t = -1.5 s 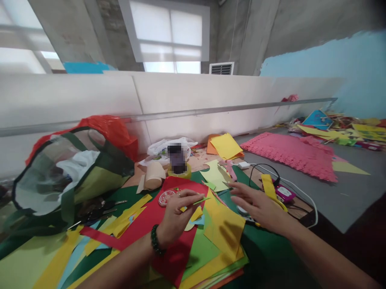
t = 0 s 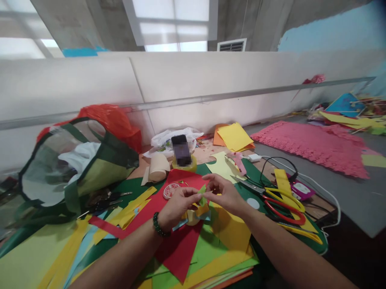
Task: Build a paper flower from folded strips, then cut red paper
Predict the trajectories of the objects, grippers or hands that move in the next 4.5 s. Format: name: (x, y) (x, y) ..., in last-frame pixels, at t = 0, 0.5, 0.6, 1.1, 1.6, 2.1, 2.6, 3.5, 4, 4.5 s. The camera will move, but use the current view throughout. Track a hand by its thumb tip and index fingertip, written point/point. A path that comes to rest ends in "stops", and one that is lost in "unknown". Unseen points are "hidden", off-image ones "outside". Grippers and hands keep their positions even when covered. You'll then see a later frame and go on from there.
small folded green paper strip: (203, 191) (203, 194) (203, 195) (203, 194) (203, 195) (200, 199) (201, 198) (200, 197) (193, 188) hidden
pink hot glue gun: (238, 161) (238, 161) (238, 161) (238, 161) (238, 161) (238, 161) (238, 161) (238, 161) (237, 161) (249, 152)
left hand: (207, 195)/(203, 199) (203, 197)/(197, 198) (202, 197)/(197, 197) (202, 195)/(197, 196) (204, 197)/(198, 199) (181, 195)/(189, 195) (189, 212)/(193, 215) (201, 200)/(200, 201) (194, 190)/(190, 194) (198, 250)/(202, 252)
right hand: (203, 194)/(203, 181) (204, 191)/(203, 179) (203, 192)/(203, 179) (202, 191)/(203, 179) (201, 190)/(203, 180) (202, 198)/(200, 188) (204, 197)/(201, 189) (199, 197)/(198, 187) (236, 158)/(239, 159) (237, 160)/(232, 155)

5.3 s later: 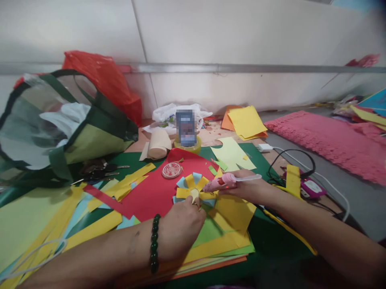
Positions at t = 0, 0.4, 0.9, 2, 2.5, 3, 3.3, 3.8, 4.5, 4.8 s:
pink hot glue gun: (222, 182) (220, 182) (228, 171) (243, 148) (241, 154) hidden hidden hidden (224, 159) (224, 159)

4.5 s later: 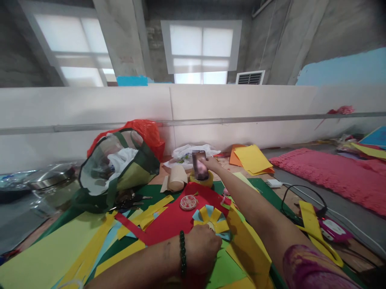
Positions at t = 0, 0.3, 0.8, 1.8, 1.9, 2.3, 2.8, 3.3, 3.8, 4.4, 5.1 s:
small folded green paper strip: hidden hidden hidden (232, 231) (232, 230) (226, 221) (221, 215) (217, 216) stops
left hand: (207, 259)/(210, 254) (207, 259)/(210, 254) (208, 258)/(210, 254) (231, 239)/(221, 240) (232, 239)/(223, 241) (223, 225)/(225, 222) (204, 205)/(209, 206) (205, 229)/(208, 235) (200, 229)/(204, 238) (207, 228)/(213, 230) (204, 231)/(209, 235)
right hand: (201, 163)/(203, 161) (200, 163)/(203, 162) (202, 164)/(204, 163) (233, 237)/(227, 222) (235, 235)/(228, 226) (229, 221)/(230, 224) (224, 211)/(227, 215) (222, 216)/(220, 212) (222, 218)/(221, 210) stops

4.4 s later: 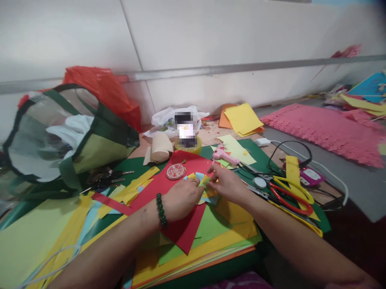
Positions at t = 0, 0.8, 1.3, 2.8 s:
right hand: (209, 183)/(208, 175) (212, 183)/(210, 175) (214, 183)/(209, 175) (209, 195)/(204, 199)

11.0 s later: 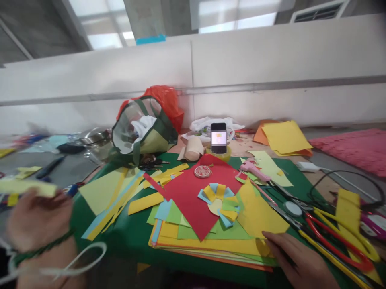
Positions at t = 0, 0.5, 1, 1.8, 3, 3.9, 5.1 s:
pale yellow paper strip: hidden hidden (198, 236) (249, 205) (255, 205) (255, 203) (254, 207)
right hand: (273, 244)/(263, 236) (261, 233)/(250, 230) (258, 245)/(243, 238) (252, 208)/(250, 216) (258, 200)/(258, 192) (258, 202)/(260, 194) (262, 208)/(258, 203)

